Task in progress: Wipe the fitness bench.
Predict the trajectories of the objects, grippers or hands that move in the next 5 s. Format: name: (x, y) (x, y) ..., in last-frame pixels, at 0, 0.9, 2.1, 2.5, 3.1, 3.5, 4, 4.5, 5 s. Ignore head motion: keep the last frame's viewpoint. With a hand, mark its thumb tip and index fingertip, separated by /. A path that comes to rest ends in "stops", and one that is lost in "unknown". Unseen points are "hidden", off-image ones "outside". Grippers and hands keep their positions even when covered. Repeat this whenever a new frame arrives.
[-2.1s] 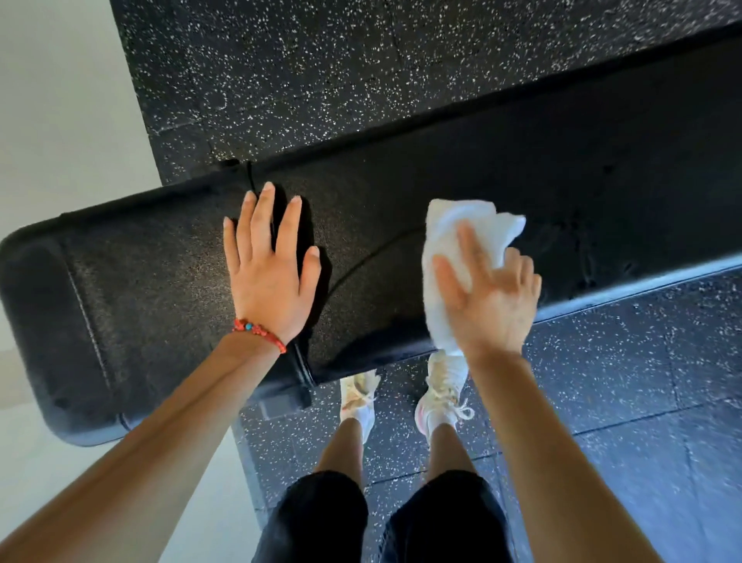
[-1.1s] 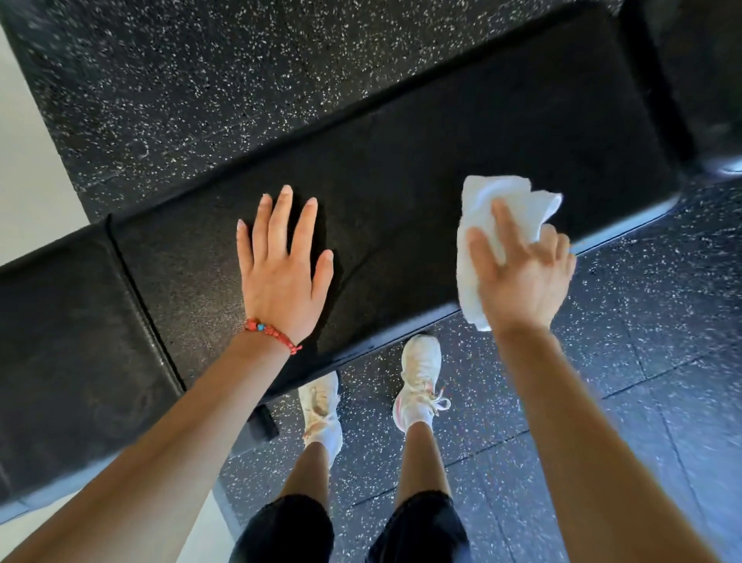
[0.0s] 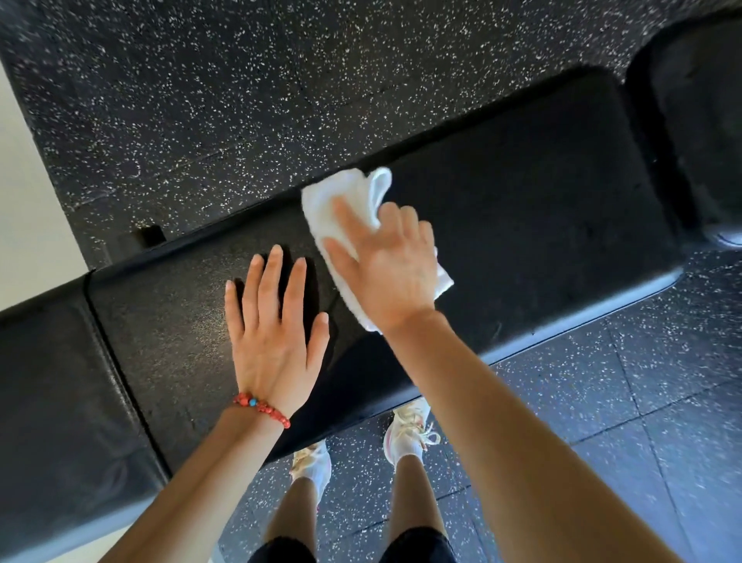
white cleaning cloth: (362, 241) (544, 170) (584, 299) (614, 164) (694, 214) outside outside outside (741, 57)
left hand: (318, 303)/(295, 258) (412, 246)/(391, 198) (496, 231)/(495, 181) (494, 231)/(496, 180) (592, 202)/(575, 157) (648, 175)/(627, 137) (646, 173)/(627, 135) (621, 153)/(606, 108) (621, 155)/(608, 108)
right hand: (341, 229)/(358, 203) (519, 155)/(536, 126) (574, 277)/(596, 271) (614, 127)/(644, 113) (686, 193)/(706, 180) outside outside outside (731, 29)/outside

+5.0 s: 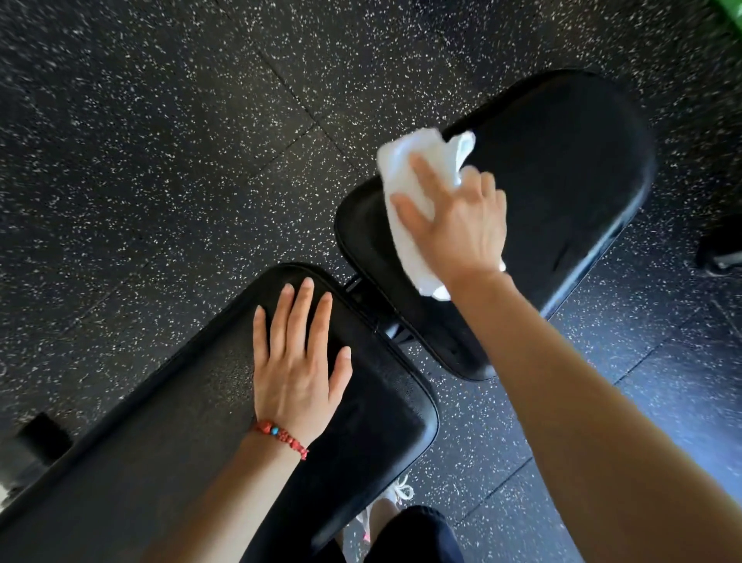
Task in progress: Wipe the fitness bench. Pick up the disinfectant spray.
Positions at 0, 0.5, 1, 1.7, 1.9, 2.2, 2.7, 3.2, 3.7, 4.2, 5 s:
white cleaning cloth: (423, 207) (430, 184) (598, 125) (578, 277) (550, 317) (592, 390) outside hidden hidden hidden hidden
left hand: (341, 339)/(319, 292) (413, 262)/(394, 210) (459, 241)/(436, 191) (445, 270)/(442, 216) (433, 303)/(432, 248) (442, 351)/(446, 283) outside unknown
right hand: (397, 192)/(420, 159) (406, 171)/(423, 146) (579, 101)/(597, 77) (562, 257)/(593, 236) (537, 298)/(561, 275) (590, 354)/(607, 334) outside unknown

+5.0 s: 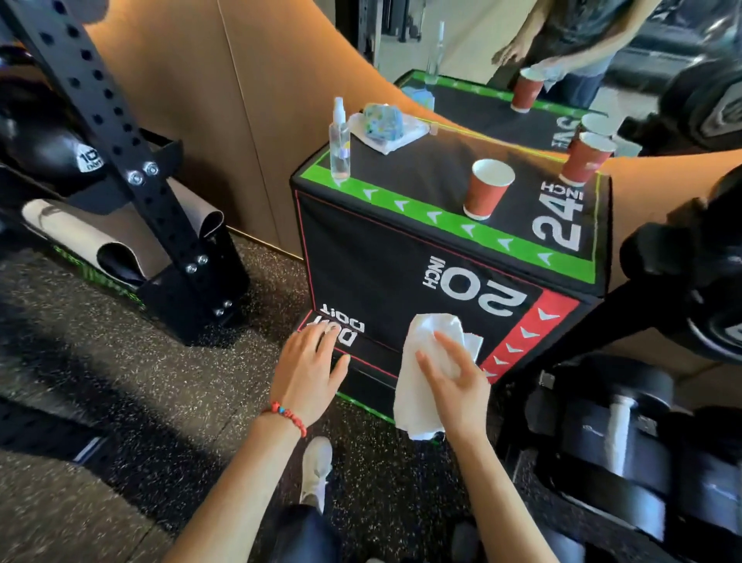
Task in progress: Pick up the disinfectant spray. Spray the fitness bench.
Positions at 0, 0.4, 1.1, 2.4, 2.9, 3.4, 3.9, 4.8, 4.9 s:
white cleaning cloth: (431, 371) (390, 244) (389, 171) (256, 232) (78, 435) outside outside outside outside
small clear disinfectant spray bottle: (340, 146) (340, 146) (343, 146) (214, 286) (54, 546) outside outside outside outside
left hand: (339, 364)/(330, 338) (320, 241)/(311, 222) (345, 126)/(336, 117) (160, 221)/(207, 252) outside outside outside outside outside
right hand: (420, 351)/(433, 332) (382, 229)/(391, 216) (383, 162)/(390, 146) (240, 225)/(237, 208) (47, 440)/(23, 416) outside outside outside outside

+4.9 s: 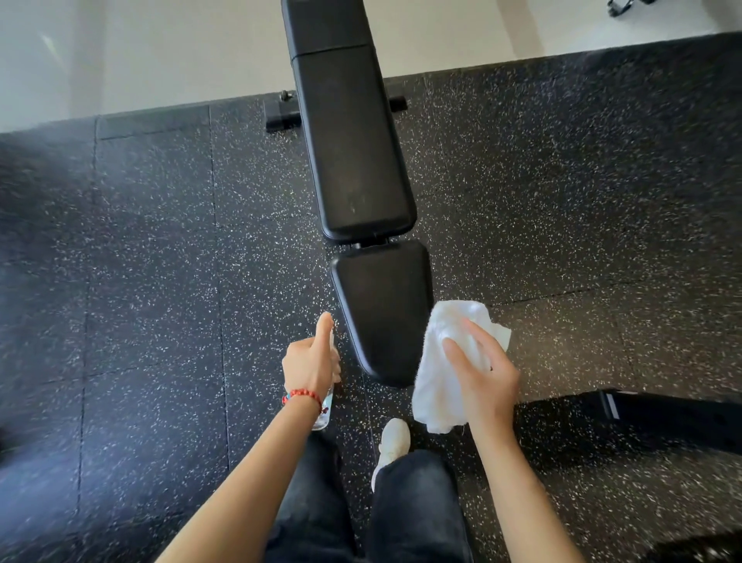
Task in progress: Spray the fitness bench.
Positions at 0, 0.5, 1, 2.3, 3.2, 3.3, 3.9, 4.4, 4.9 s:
white cleaning cloth: (453, 362) (351, 242) (341, 182) outside outside outside outside outside outside
small clear disinfectant spray bottle: (329, 383) (281, 284) (241, 200) hidden outside outside outside outside outside
left hand: (324, 313)/(337, 362) (265, 182)/(271, 231) (258, 136)/(266, 179) outside outside outside outside outside outside
right hand: (444, 339)/(460, 324) (353, 227)/(363, 210) (345, 168)/(356, 152) outside outside outside outside outside outside

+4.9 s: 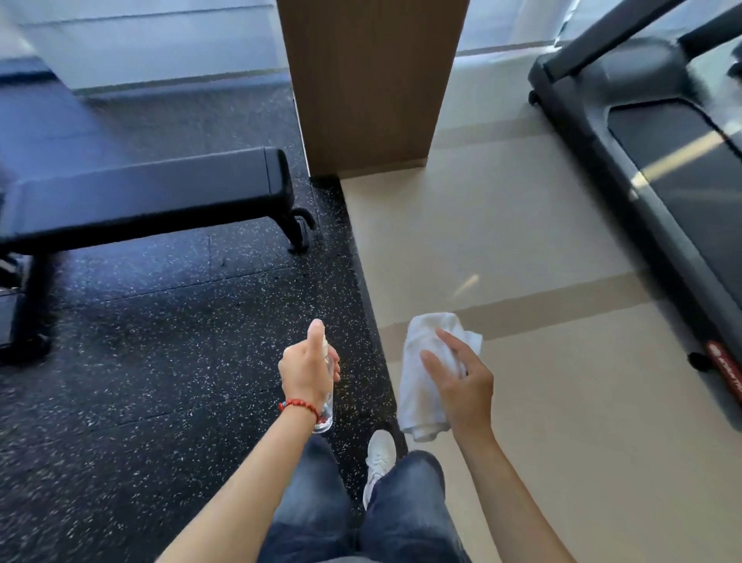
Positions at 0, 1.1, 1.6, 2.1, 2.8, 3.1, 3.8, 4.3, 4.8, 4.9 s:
white cleaning cloth: (434, 371) (269, 127) (260, 88) (224, 84) (76, 89) (30, 86) outside outside outside outside
small clear disinfectant spray bottle: (328, 383) (199, 153) (202, 132) (170, 135) (17, 148) outside outside outside outside outside
left hand: (316, 323)/(342, 363) (183, 116)/(208, 142) (183, 106)/(208, 125) (151, 113)/(175, 127) outside/(29, 142) outside outside outside outside outside
right hand: (422, 350)/(434, 331) (263, 121)/(265, 103) (252, 87)/(252, 70) (216, 83)/(217, 70) (74, 92)/(66, 72) (27, 90)/(16, 69) outside outside outside outside

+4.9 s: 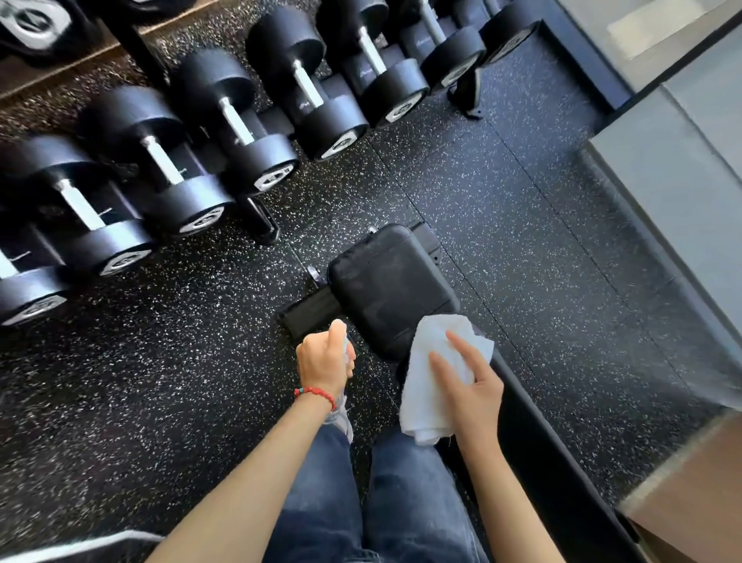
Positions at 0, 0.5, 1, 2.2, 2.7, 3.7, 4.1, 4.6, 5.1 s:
white cleaning cloth: (439, 374) (347, 315) (212, 312) outside outside outside outside outside outside
small clear disinfectant spray bottle: (344, 371) (265, 362) (158, 419) outside outside outside outside outside outside
left hand: (338, 322)/(354, 359) (239, 319)/(277, 344) (81, 390)/(160, 392) outside outside outside outside outside unknown
right hand: (430, 355)/(444, 339) (332, 300)/(335, 280) (186, 306)/(169, 282) outside outside outside outside outside unknown

